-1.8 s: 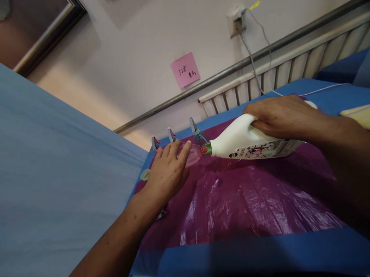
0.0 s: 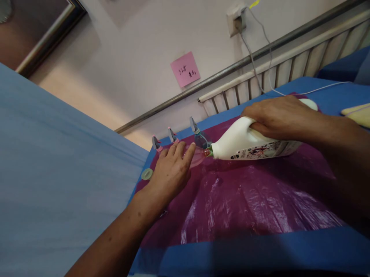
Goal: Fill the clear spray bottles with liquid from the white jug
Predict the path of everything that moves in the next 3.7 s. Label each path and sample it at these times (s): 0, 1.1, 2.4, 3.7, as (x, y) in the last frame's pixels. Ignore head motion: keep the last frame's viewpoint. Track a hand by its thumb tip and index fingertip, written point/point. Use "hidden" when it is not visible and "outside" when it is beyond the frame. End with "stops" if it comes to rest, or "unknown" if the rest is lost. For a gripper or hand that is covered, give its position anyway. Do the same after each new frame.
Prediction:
left hand: (184, 166)/(192, 146) (184, 165)/(194, 145) (184, 163)/(196, 144) (188, 151)/(204, 141)

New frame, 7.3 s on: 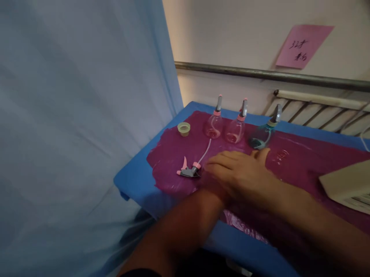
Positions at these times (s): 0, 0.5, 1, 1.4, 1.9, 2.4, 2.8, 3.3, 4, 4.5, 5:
grey and pink spray head with tube: (189, 171) (185, 171) outside (315, 127) (286, 136) (289, 137) (292, 136) (292, 137) (289, 135) (291, 134) (287, 135)
clear pink spray bottle body: (276, 166) (278, 167) (269, 164) (270, 163) (269, 165) (273, 164) (275, 162) (274, 163) (270, 160) hidden hidden
left hand: (268, 166)/(259, 150) (278, 179)/(270, 152) (272, 172)/(268, 146) (272, 170)/(267, 145) (266, 174)/(270, 144) (269, 173)/(274, 137) (271, 170)/(282, 137) (268, 170)/(283, 138) (274, 170)/(282, 139) unknown
right hand: (217, 178)/(204, 176) (196, 171)/(193, 174) outside (294, 141)/(303, 132) (283, 150)/(281, 139) (276, 148)/(292, 139) (282, 150)/(304, 129) (278, 148)/(303, 130) (278, 147)/(308, 127) (279, 145)/(305, 128) (279, 150)/(297, 135)

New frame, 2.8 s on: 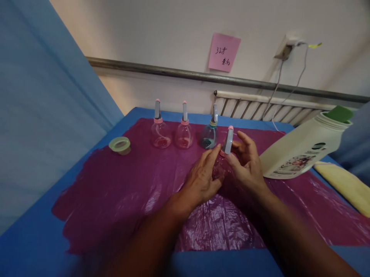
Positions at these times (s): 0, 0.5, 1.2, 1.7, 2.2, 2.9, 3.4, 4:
right hand: (224, 156)/(236, 133) (221, 154)/(236, 133) (221, 153)/(238, 130) (221, 152)/(236, 131) (222, 156)/(233, 138) (263, 156)/(268, 140) (324, 198)/(321, 187) unknown

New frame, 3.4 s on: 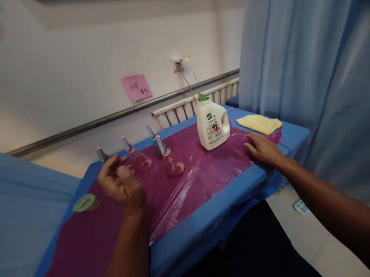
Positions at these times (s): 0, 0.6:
left hand: (122, 166)/(116, 159) (108, 237)/(94, 226)

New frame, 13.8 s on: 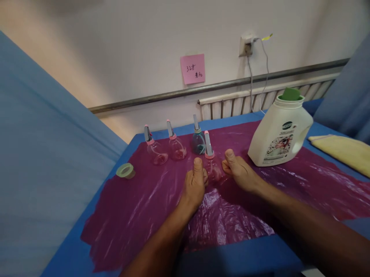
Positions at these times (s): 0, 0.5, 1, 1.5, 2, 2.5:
left hand: (197, 157)/(199, 184) (203, 166)/(198, 155) (212, 173)/(204, 156) (199, 162)/(200, 155) (204, 164)/(198, 151) (200, 159)/(204, 156)
right hand: (226, 149)/(235, 174) (219, 160)/(221, 154) (217, 160)/(212, 154) (212, 164)/(208, 157) (213, 159)/(214, 143) (212, 161)/(214, 141)

